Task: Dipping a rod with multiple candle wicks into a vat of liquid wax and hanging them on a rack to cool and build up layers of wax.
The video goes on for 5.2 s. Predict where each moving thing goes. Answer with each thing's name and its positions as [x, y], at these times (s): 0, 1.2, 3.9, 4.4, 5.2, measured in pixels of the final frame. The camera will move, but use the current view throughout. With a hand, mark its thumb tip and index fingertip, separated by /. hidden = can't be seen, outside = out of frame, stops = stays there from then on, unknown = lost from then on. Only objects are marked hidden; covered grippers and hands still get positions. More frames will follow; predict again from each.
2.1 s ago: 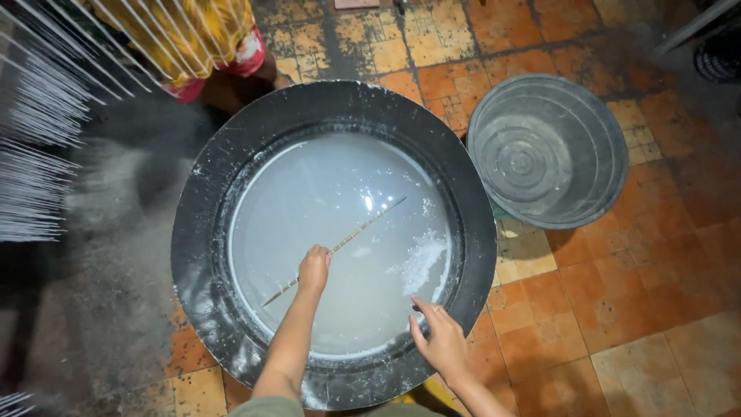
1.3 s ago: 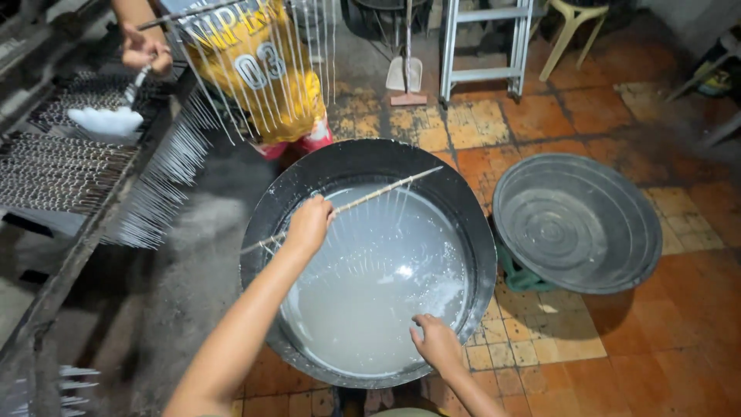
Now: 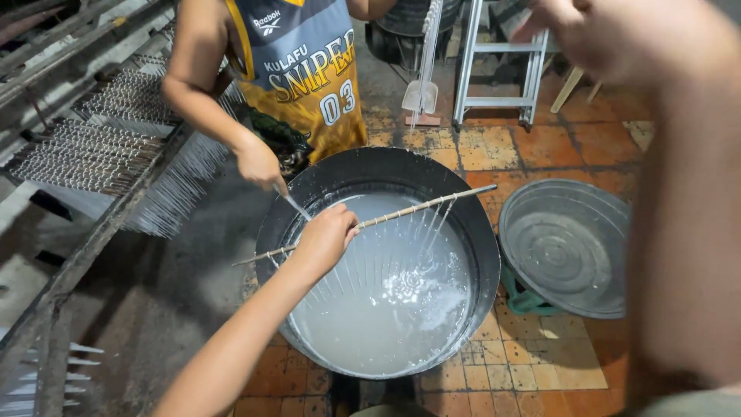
wooden rod with hanging candle wicks: [366, 225] [375, 235] [375, 286] [370, 247] [380, 206]
left hand: [355, 232]/[353, 230] [362, 246]/[358, 244] [366, 290]/[364, 292] [364, 248]/[360, 249] [365, 213]/[359, 210]
right hand: outside/[531, 38] [457, 251]/[496, 229] unknown

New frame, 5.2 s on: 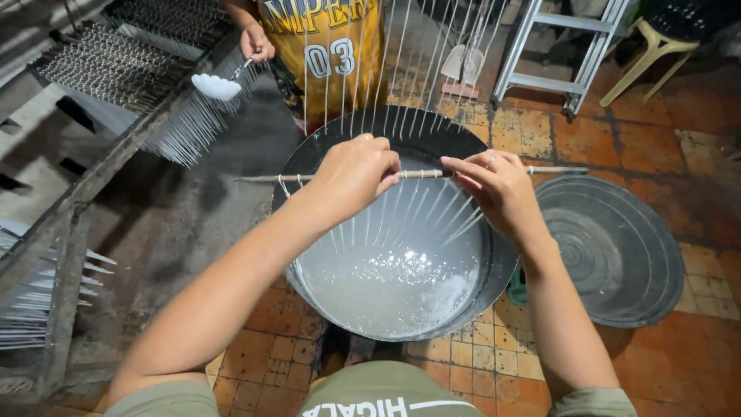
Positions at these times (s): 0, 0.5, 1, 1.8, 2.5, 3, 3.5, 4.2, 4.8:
wooden rod with hanging candle wicks: [411, 175] [402, 171] [395, 179] [406, 184] [422, 192] [428, 199] [428, 206] [405, 181] [382, 216]
left hand: [393, 180]/[387, 175] [422, 183]/[419, 168] [367, 181]/[365, 162] [322, 196]/[320, 182] [399, 195]/[391, 198] [418, 209]/[404, 207] [422, 218]/[410, 211] [393, 189]/[387, 186] [373, 221]/[369, 221]
right hand: [458, 178]/[446, 160] [452, 175]/[442, 157] [445, 182]/[438, 168] [464, 191]/[461, 179] [478, 198]/[475, 185] [493, 204]/[489, 183] [510, 229]/[590, 233] [458, 289]/[455, 287] [452, 289]/[478, 269]

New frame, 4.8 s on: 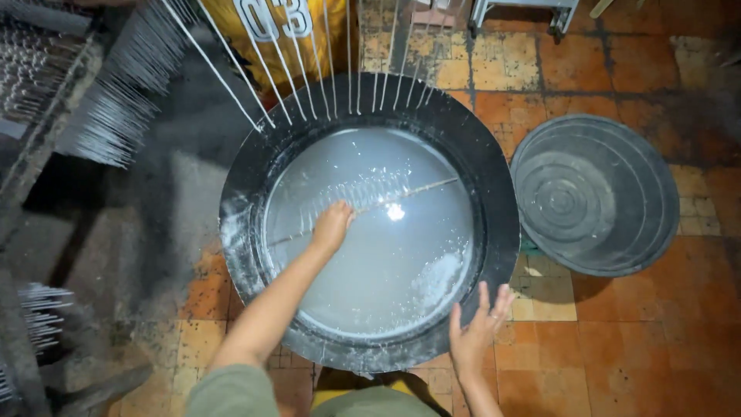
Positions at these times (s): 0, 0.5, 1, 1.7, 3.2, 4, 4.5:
wooden rod with hanging candle wicks: [364, 211] [364, 240] [366, 221] [362, 186] [369, 238] [375, 179] [355, 171]
left hand: [354, 219]/[349, 219] [356, 245]/[352, 247] [356, 225]/[350, 228] [338, 198]/[331, 198] [359, 240]/[354, 241] [349, 188]/[334, 190] [291, 214]/[269, 232]
right hand: [455, 306]/[484, 284] [463, 298]/[471, 276] [464, 303]/[461, 289] [439, 308]/[448, 312] [441, 302]/[441, 301] [449, 308]/[447, 303] [441, 306]/[444, 303]

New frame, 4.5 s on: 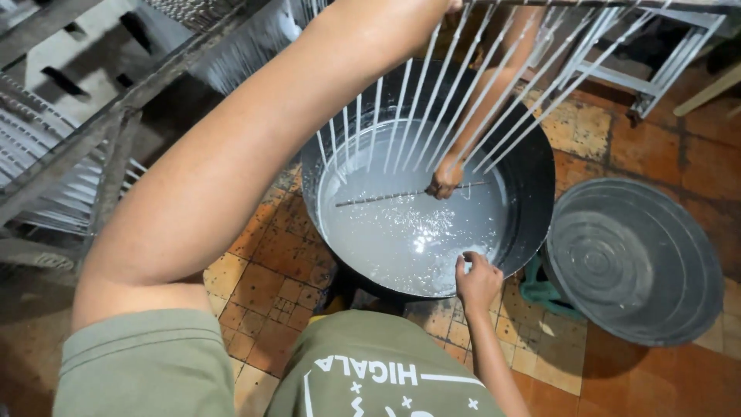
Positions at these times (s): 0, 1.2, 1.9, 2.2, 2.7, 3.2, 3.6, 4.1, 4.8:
wooden rod with hanging candle wicks: [475, 9] [469, 161] [426, 158] [411, 195] [406, 207] [413, 183] [429, 136] [434, 100] [440, 92]
left hand: [421, 39]/[408, 37] [452, 164]/[448, 159] [413, 157]/[410, 157] [399, 195]/[398, 195] [393, 210]/[391, 209] [400, 181]/[396, 184] [416, 135]/[411, 135] [426, 110]/[419, 95] [352, 84]/[355, 53]
right hand: [460, 256]/[463, 256] [473, 254]/[470, 248] [474, 253]/[469, 245] [474, 249]/[469, 243] [474, 248]/[469, 242] [474, 251]/[468, 243] [509, 183]/[511, 172] [520, 116]/[517, 105] [554, 116]/[555, 100]

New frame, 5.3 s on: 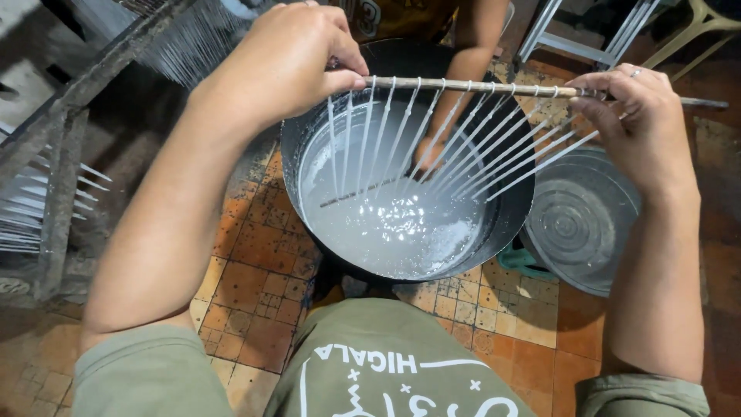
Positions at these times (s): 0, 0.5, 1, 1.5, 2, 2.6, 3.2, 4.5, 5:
wooden rod with hanging candle wicks: [457, 86] [480, 97] [434, 99] [420, 133] [398, 173] [420, 122] [491, 41] [132, 103] outside
left hand: [366, 85]/[368, 71] [466, 110]/[463, 90] [424, 105]/[422, 96] [401, 135]/[399, 135] [390, 175]/[388, 175] [413, 126]/[409, 126] [483, 48]/[476, 44] [124, 114]/[110, 111] outside
right hand: [572, 103]/[574, 89] [561, 109]/[561, 97] [505, 150]/[516, 128] [453, 228]/[458, 217] [457, 226]/[456, 219] [457, 228]/[457, 220] [460, 232]/[459, 224] [352, 258]/[351, 253] [360, 236]/[366, 242]

